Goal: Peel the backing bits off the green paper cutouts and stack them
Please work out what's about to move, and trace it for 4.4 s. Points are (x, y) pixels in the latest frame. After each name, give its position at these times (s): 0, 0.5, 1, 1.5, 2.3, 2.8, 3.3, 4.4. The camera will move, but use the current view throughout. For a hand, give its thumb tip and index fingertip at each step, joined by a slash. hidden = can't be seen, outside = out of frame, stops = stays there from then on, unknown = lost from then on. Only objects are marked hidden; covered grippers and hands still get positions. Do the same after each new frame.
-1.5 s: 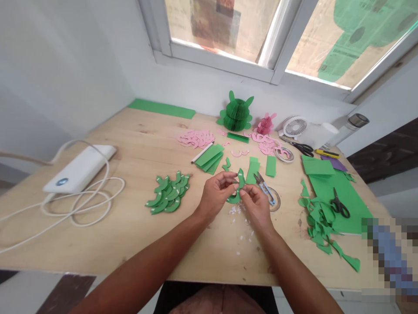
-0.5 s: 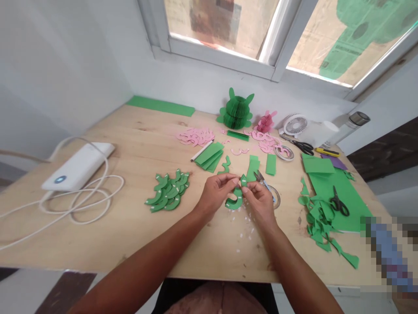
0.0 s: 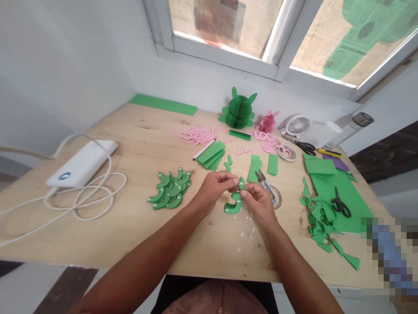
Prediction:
wavy green paper cutout: (236, 196) (236, 198) (236, 198) (236, 196) (236, 196) (236, 197) (237, 196) (245, 190)
left hand: (240, 181)/(240, 185) (240, 186)/(240, 176) (242, 189)/(242, 174) (239, 184)/(243, 176) (241, 183)/(239, 180) (243, 185)/(240, 181) (243, 186)/(240, 179) (246, 192)/(246, 184)
right hand: (241, 192)/(240, 195) (239, 193)/(239, 196) (239, 192)/(240, 196) (240, 191)/(240, 195) (240, 191)/(240, 194) (240, 191)/(241, 195) (241, 191)/(241, 194) (251, 183)/(253, 188)

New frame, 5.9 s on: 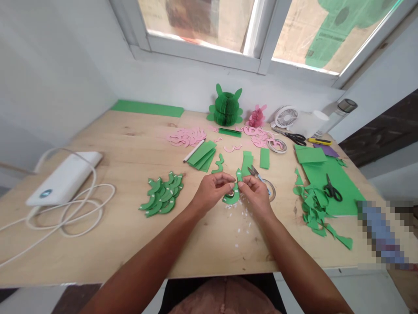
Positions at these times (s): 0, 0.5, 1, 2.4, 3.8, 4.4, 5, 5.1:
wavy green paper cutout: (235, 188) (233, 180) (235, 178) (239, 172) (230, 176) (233, 179) stops

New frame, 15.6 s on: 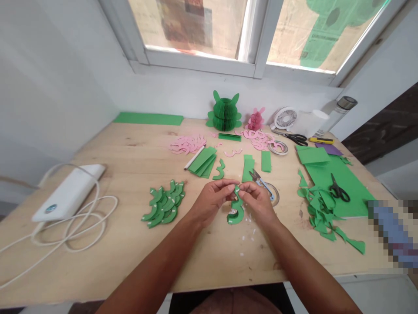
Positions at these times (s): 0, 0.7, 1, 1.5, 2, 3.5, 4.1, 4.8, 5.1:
wavy green paper cutout: (236, 205) (238, 211) (239, 210) (238, 203) (237, 198) (238, 198) (243, 193) (238, 188) (239, 184)
left hand: (237, 189)/(239, 185) (236, 192)/(236, 191) (236, 192)/(236, 191) (233, 187)/(233, 186) (235, 190)/(237, 191) (228, 188)/(231, 190) (240, 194)/(239, 185) stops
right hand: (239, 192)/(238, 193) (238, 196)/(236, 197) (238, 196)/(237, 197) (239, 190)/(241, 191) (240, 192)/(239, 193) (241, 188)/(242, 189) (247, 183)/(249, 183) (242, 186)/(243, 189) (241, 187)/(241, 190)

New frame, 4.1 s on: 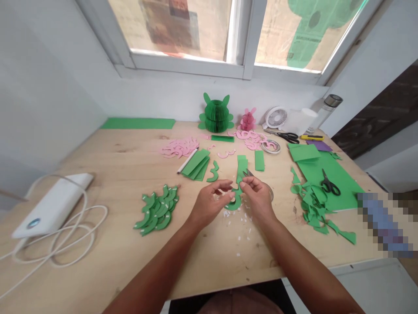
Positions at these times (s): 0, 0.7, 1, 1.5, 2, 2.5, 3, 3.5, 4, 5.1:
wavy green paper cutout: (236, 194) (231, 189) (232, 185) (232, 189) (229, 193) stops
left hand: (233, 195)/(233, 186) (232, 196)/(234, 187) (231, 195)/(232, 187) (228, 188)/(230, 180) (231, 190)/(229, 183) (232, 189)/(230, 187) (231, 190)/(228, 190) stops
right hand: (240, 183)/(242, 183) (235, 187)/(237, 190) (234, 188)/(235, 191) (238, 184)/(237, 187) (235, 188)/(234, 190) (234, 190)/(233, 193) stops

